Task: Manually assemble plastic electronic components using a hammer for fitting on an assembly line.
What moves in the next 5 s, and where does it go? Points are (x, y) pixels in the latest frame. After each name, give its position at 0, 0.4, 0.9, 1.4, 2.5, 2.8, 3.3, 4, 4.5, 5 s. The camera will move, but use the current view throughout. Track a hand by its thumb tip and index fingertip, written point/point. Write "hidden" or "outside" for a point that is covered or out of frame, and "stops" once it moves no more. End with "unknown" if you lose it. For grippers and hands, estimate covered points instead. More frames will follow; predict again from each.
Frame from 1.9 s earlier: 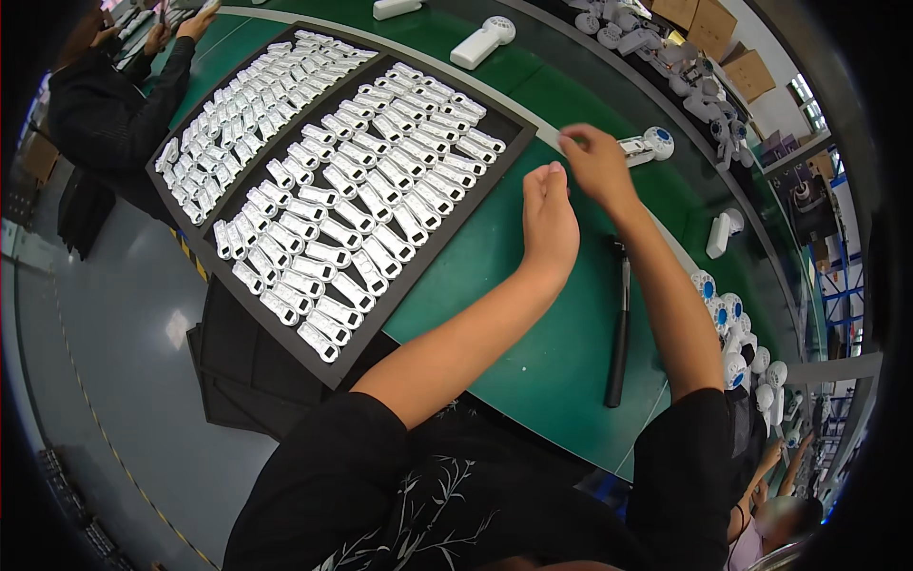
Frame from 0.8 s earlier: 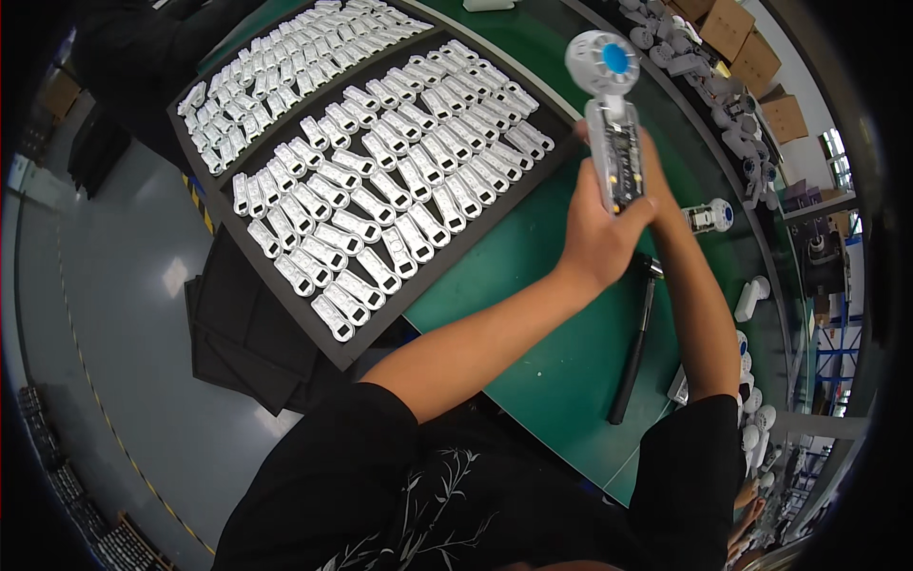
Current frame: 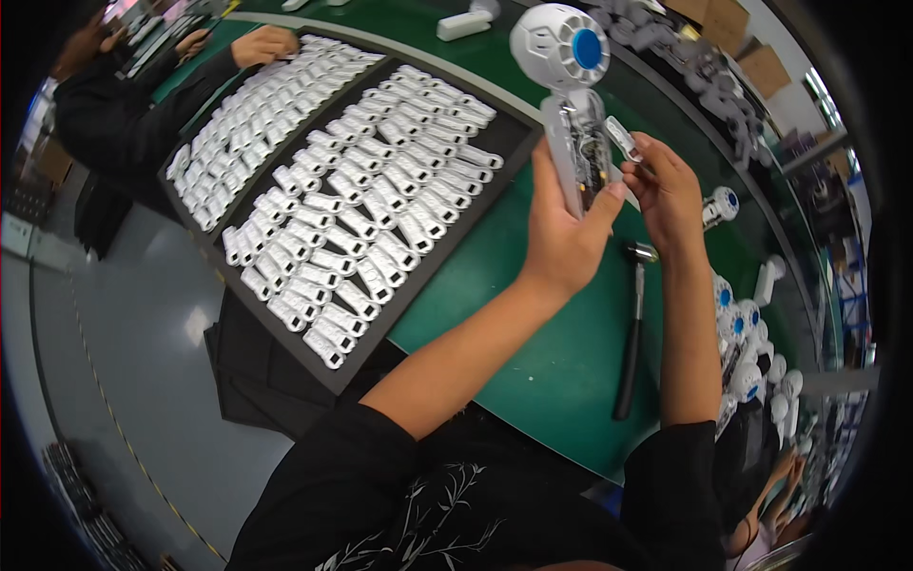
black-handled mallet with yellow tip: (632, 328) (632, 328) (632, 328) (634, 327) (683, 287) (687, 294) (676, 305) (681, 348) stops
white handheld fan with blue center: (571, 111) (593, 138) (635, 181) (576, 146) (602, 168) (616, 174) (599, 173) (666, 180) (703, 186) (703, 186)
white plastic cover plate: (622, 138) (697, 245) (696, 260) (653, 214) (674, 232) (682, 240) (657, 239) hidden hidden hidden
white handheld fan with blue center: (466, 20) (466, 20) (466, 20) (466, 20) (466, 20) (466, 20) (466, 20) (466, 20) (637, 107) (653, 131)
left hand: (617, 187)/(584, 138) (634, 237)/(605, 149) (635, 257)/(637, 182) (635, 226)/(615, 193) (645, 263)/(646, 209) (651, 273)/(655, 216) (631, 208)/(636, 205) (639, 215)/(625, 202) (630, 210)/(620, 208) (589, 195)/(574, 193)
right hand: (642, 147)/(627, 140) (682, 236)/(666, 224) (672, 235)/(665, 227) (633, 287)/(649, 300) (688, 310)/(681, 319) (691, 312)/(684, 313) (680, 269)/(667, 286) (647, 113)/(655, 106) (634, 127)/(649, 112) (532, 114)/(533, 110)

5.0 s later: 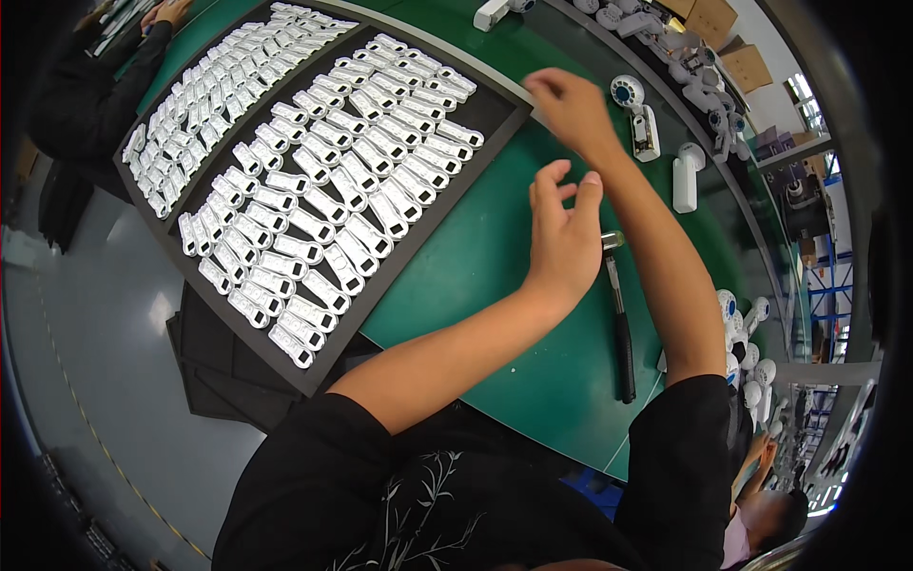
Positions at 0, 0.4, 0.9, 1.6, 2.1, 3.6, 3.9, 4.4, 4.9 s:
black-handled mallet with yellow tip: (621, 314) (621, 314) (621, 314) (621, 314) (621, 314) (637, 294) (769, 348) (666, 283) (658, 281)
white handheld fan with blue center: (733, 317) (733, 317) (733, 317) (713, 295) (671, 208) (633, 154) (627, 165) (621, 166) (613, 175)
white plastic cover plate: (459, 133) (461, 124) (665, 146) (718, 178) (735, 186) (651, 207) (651, 212) (649, 215) (650, 227)
left hand: (590, 180)/(570, 176) (541, 163)/(541, 170) (555, 162)/(563, 162) (643, 226)/(634, 215) (632, 191)/(617, 184) (651, 237)/(636, 181) (644, 244)/(640, 185) (640, 248)/(641, 196) (613, 165)/(647, 208)
right hand: (528, 90)/(528, 86) (466, 132)/(460, 118) (654, 157)/(647, 158) (693, 198)/(692, 206) (727, 191)/(705, 187) (622, 265)/(628, 268) (782, 347)/(756, 339) (673, 279)/(654, 286) (670, 258)/(645, 276)

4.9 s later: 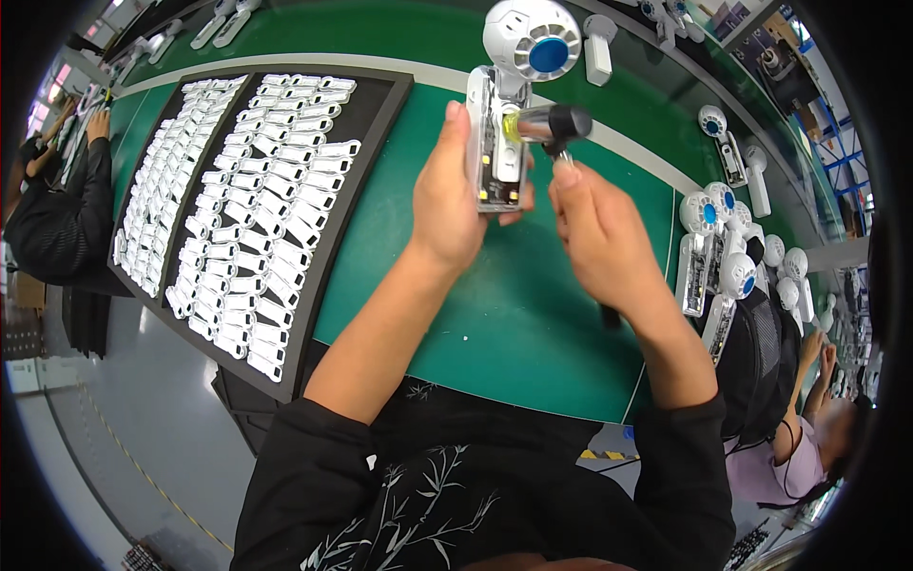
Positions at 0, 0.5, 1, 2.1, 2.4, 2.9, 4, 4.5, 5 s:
black-handled mallet with yellow tip: (578, 197) (743, 318) hidden (573, 203) stops
white handheld fan with blue center: (511, 106) (501, 101) (554, 128) outside stops
white plastic cover plate: (508, 143) (494, 131) (545, 136) hidden hidden hidden hidden hidden hidden
white handheld fan with blue center: (695, 250) (695, 250) (695, 250) (695, 250) (695, 250) (665, 229) (204, 172) (290, 112) (281, 100)
white plastic cover plate: hidden hidden hidden hidden hidden hidden (367, 92) (348, 101) (396, 87)
left hand: (449, 100)/(522, 123) (437, 99)/(515, 126) (485, 128)/(559, 135) (436, 135)/(448, 123) (441, 131)/(458, 119) (565, 159)/(539, 130) (477, 116)/(440, 85) (498, 138)/(471, 102) (505, 132)/(465, 95)
right hand: (561, 166)/(556, 198) (680, 284)/(650, 284) (528, 140)/(509, 167) (646, 87)/(661, 87) (700, 149)/(713, 154) (661, 159)/(669, 153) (361, 108)/(357, 92) (363, 106)/(362, 91) (413, 66)/(411, 46)

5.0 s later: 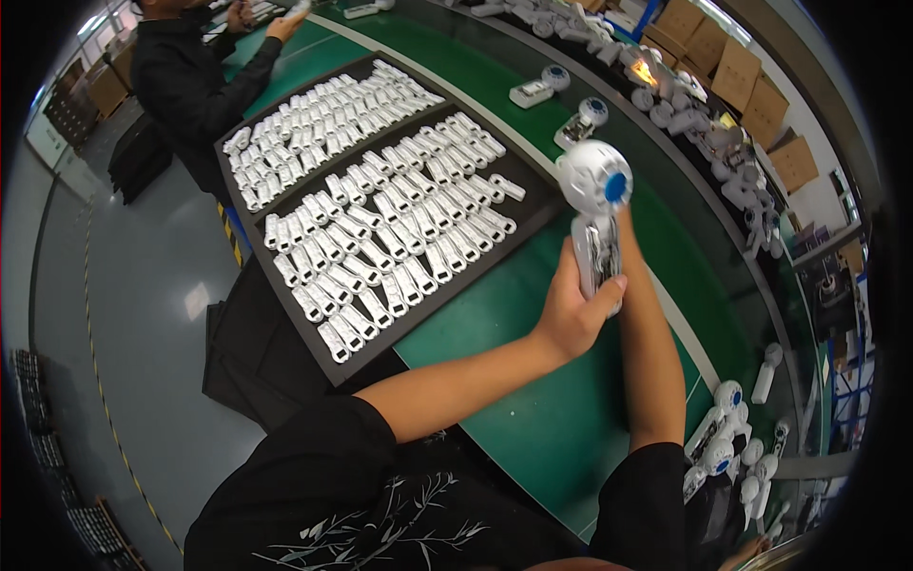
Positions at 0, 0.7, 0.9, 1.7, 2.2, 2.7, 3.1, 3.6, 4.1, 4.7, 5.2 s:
black-handled mallet with yellow tip: (633, 348) (633, 348) (633, 348) (630, 346) (629, 345) (691, 334) (733, 417) (615, 365) stops
white handheld fan with blue center: (596, 221) (624, 222) (631, 236) (624, 225) (619, 228) (622, 234) (640, 248) (626, 258) (724, 317) stops
white plastic cover plate: (551, 196) (652, 242) (659, 246) (628, 257) (601, 250) (610, 260) (629, 274) (604, 280) hidden hidden hidden
white handheld fan with blue center: (581, 124) (581, 124) (581, 124) (581, 124) (581, 124) (581, 124) (581, 124) (581, 124) (581, 124) (611, 214) (684, 274)
left hand: (621, 280)/(608, 239) (611, 292)/(606, 238) (612, 296)/(609, 240) (619, 291)/(616, 234) (615, 278)/(604, 247) (618, 294)/(618, 260) (634, 312)/(635, 274) (608, 249)/(620, 261) (621, 276)/(623, 277) (605, 245)/(584, 226) (652, 321)/(647, 260)
right hand: (566, 184)/(571, 167) (664, 255)/(643, 224) (669, 262)/(643, 222) (622, 259)/(633, 236) (636, 334)/(646, 337) (667, 361)/(655, 376) (676, 365)/(658, 389) (641, 326)/(626, 341) (718, 302)/(701, 302) (657, 231)/(645, 226) (517, 185)/(516, 155)

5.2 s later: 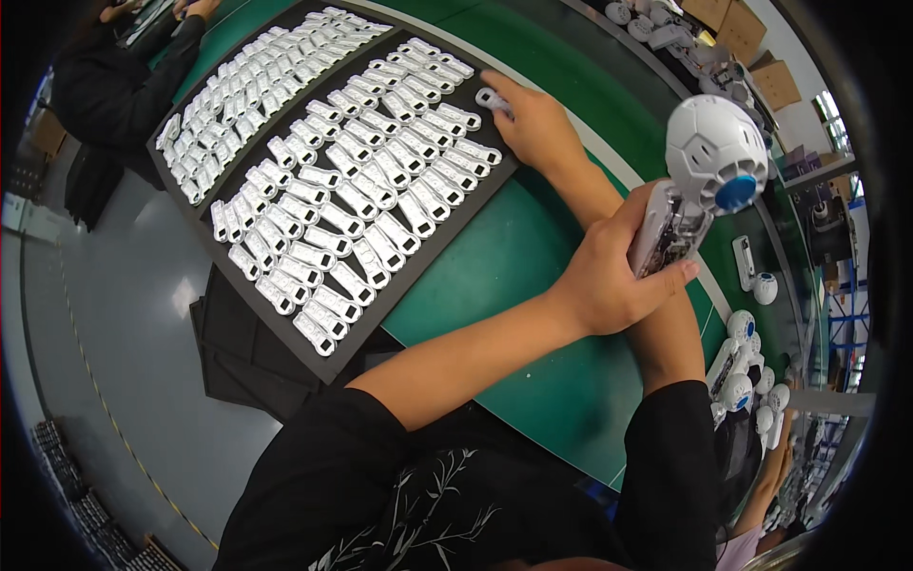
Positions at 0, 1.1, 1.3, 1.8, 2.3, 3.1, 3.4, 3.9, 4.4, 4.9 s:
black-handled mallet with yellow tip: (634, 311) (634, 311) (634, 311) (718, 270) (669, 282) (654, 238) (654, 238) (701, 276) (726, 353) (697, 316)
white handheld fan with blue center: (688, 200) (660, 184) (652, 177) (618, 154) (656, 191) (648, 201) (670, 231) (668, 209) (675, 233) (652, 206)
white plastic cover plate: (494, 100) (671, 240) (642, 221) (609, 178) (640, 217) (626, 228) (613, 241) (615, 201) (653, 259) (639, 229)
left hand: (684, 270)/(672, 197) (656, 266)/(640, 172) (646, 252)/(636, 184) (624, 210)/(610, 168) (646, 253)/(643, 202) (626, 187)/(643, 209) (601, 199)/(614, 212) (612, 216)/(618, 200) (658, 285)/(661, 228) (652, 244)/(648, 202)
right hand: (498, 111)/(493, 77) (672, 242)/(677, 209) (651, 242)/(655, 219) (705, 266)/(690, 288) (673, 281)/(654, 316) (645, 278)/(632, 280) (611, 277)/(593, 265) (689, 263)/(687, 264) (711, 318)/(709, 305) (683, 291)/(675, 300)

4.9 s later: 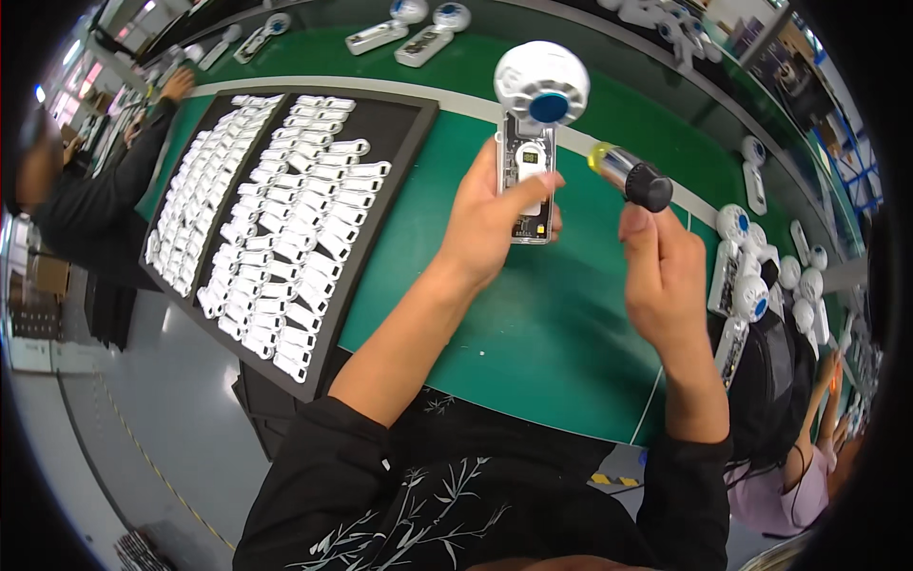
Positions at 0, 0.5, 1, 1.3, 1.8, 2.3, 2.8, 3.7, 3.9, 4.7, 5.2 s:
black-handled mallet with yellow tip: (645, 236) (604, 325) stops
white handheld fan with blue center: (532, 143) (582, 144) (670, 142) (670, 142) (670, 142) (670, 142) hidden hidden hidden hidden hidden
white plastic cover plate: (531, 171) (583, 155) hidden hidden hidden hidden hidden hidden hidden hidden hidden
white handheld fan with blue center: (432, 34) (432, 34) (467, 35) (480, 36) (375, 138) (415, 197) (391, 139) (398, 117) (403, 114) (402, 112) (450, 107)
white plastic cover plate: hidden hidden hidden hidden hidden hidden (369, 142) (565, 130) (555, 158) (555, 141) (567, 143)
left hand: (550, 181)/(543, 140) (541, 164)/(558, 162) (497, 151)/(491, 137) (488, 156)/(482, 136) (475, 131)/(465, 120) (600, 233)/(552, 137) (556, 174)/(513, 114) (519, 143)/(470, 104) (518, 144)/(465, 102) (541, 160)/(451, 92) (564, 180)/(487, 96)
right hand: (611, 215)/(613, 228) (594, 171)/(578, 204) (475, 69)/(492, 53) (460, 53)/(483, 43) (504, 122)/(501, 95) (389, 148)/(379, 135) (383, 143)/(370, 132) (590, 94)/(582, 102) (568, 130)/(562, 140) (565, 128)/(570, 100) (570, 141)/(577, 113)

